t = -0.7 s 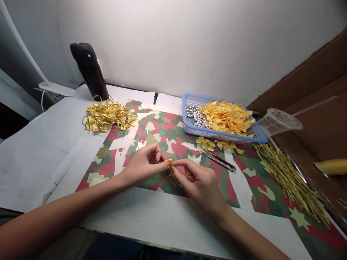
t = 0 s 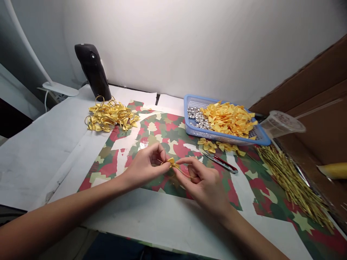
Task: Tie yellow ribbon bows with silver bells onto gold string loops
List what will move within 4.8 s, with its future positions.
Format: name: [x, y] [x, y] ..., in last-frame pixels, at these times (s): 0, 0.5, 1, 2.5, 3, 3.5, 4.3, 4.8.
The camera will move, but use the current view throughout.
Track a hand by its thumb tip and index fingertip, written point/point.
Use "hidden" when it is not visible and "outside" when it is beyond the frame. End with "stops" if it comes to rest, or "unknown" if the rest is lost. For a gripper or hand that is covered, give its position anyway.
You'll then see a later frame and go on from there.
yellow ribbon bow with silver bell: [172, 163] [171, 166] [174, 163] [173, 186] [173, 171] [176, 165] [178, 168] [178, 169]
red-handled thread snips: [220, 161] [220, 161] [220, 161] hidden [217, 156] [228, 159] [195, 170] [188, 168]
needle with thin thread: [180, 170] [174, 174] hidden [202, 157] [210, 187] stops
left hand: [172, 165]/[162, 161] [170, 166]/[166, 164] [171, 163]/[171, 168] [181, 176]/[176, 176] [174, 167]/[181, 166] [174, 161]/[180, 164] [177, 168]/[182, 166] [178, 169]/[183, 166]
right hand: [178, 169]/[176, 168] [180, 170]/[177, 175] [179, 170]/[176, 175] [202, 146]/[201, 153] [220, 160]/[222, 157] [226, 155]/[223, 158] [199, 175]/[192, 174] [191, 171]/[187, 171]

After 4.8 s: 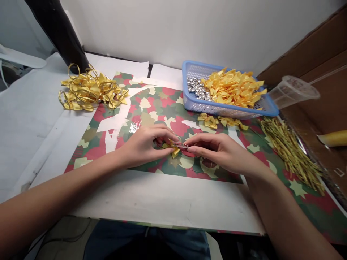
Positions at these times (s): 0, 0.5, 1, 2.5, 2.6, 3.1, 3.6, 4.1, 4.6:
yellow ribbon bow with silver bell: [173, 148] [174, 150] [175, 150] [174, 149] [173, 149] [170, 146] [173, 142] [173, 136] [175, 143]
red-handled thread snips: [184, 147] [184, 148] [185, 148] [186, 148] [193, 142] [209, 128] [216, 125] [232, 126] [232, 126]
left hand: [173, 148]/[179, 144] [174, 149]/[179, 144] [174, 149]/[179, 144] [174, 150]/[178, 143] [173, 149]/[178, 143] [161, 128]/[167, 121] [170, 141]/[164, 149] [171, 130]/[161, 142] [171, 144]/[172, 153]
right hand: [188, 149]/[183, 150] [187, 149]/[183, 152] [187, 148]/[185, 153] [189, 148]/[187, 151] [200, 145]/[194, 144] [205, 129]/[203, 129] [202, 129]/[195, 123] [186, 144]/[179, 135] [186, 153]/[174, 151]

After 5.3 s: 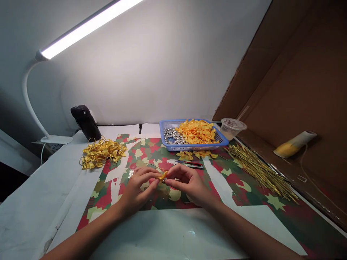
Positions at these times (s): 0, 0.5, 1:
yellow ribbon bow with silver bell: [163, 176] [162, 175] [156, 170]
left hand: [157, 180]/[163, 182] [161, 181]/[164, 183] [157, 171]/[158, 177]

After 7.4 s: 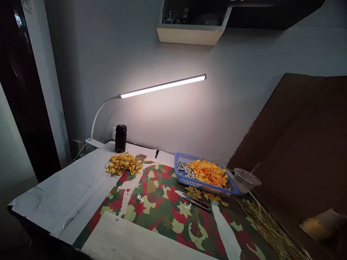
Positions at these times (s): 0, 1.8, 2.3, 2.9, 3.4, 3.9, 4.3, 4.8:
yellow ribbon bow: hidden hidden hidden [197, 182] [198, 184] [169, 200] [171, 210] [170, 220]

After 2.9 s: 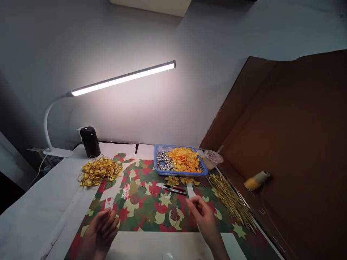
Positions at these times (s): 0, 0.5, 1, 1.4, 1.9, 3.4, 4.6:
yellow ribbon bow: [175, 181] [175, 180] [150, 209] [153, 219] [153, 231] [158, 237] [156, 213]
left hand: [111, 207]/[100, 228] [114, 213]/[109, 230] [148, 207]/[147, 200] [150, 221]/[148, 224] [151, 229]/[147, 234] [156, 237]/[151, 242] [156, 220]/[150, 211]
right hand: [187, 199]/[190, 209] [175, 182]/[178, 186] [154, 210]/[154, 211] [154, 217]/[158, 220] [155, 232]/[158, 233] [164, 234]/[166, 240] [160, 215]/[164, 219]

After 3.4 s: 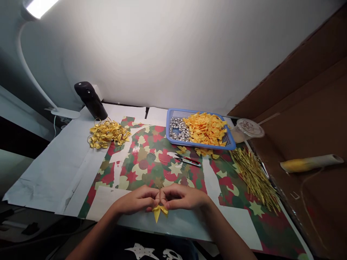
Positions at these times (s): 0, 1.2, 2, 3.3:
yellow ribbon bow: [160, 210] [159, 186] [158, 181] [144, 192]
left hand: [158, 205]/[152, 208] [158, 192]/[154, 179] [158, 187]/[155, 178] [125, 120]/[128, 119]
right hand: [166, 209]/[168, 208] [163, 188]/[168, 189] [161, 184]/[164, 179] [143, 151]/[149, 152]

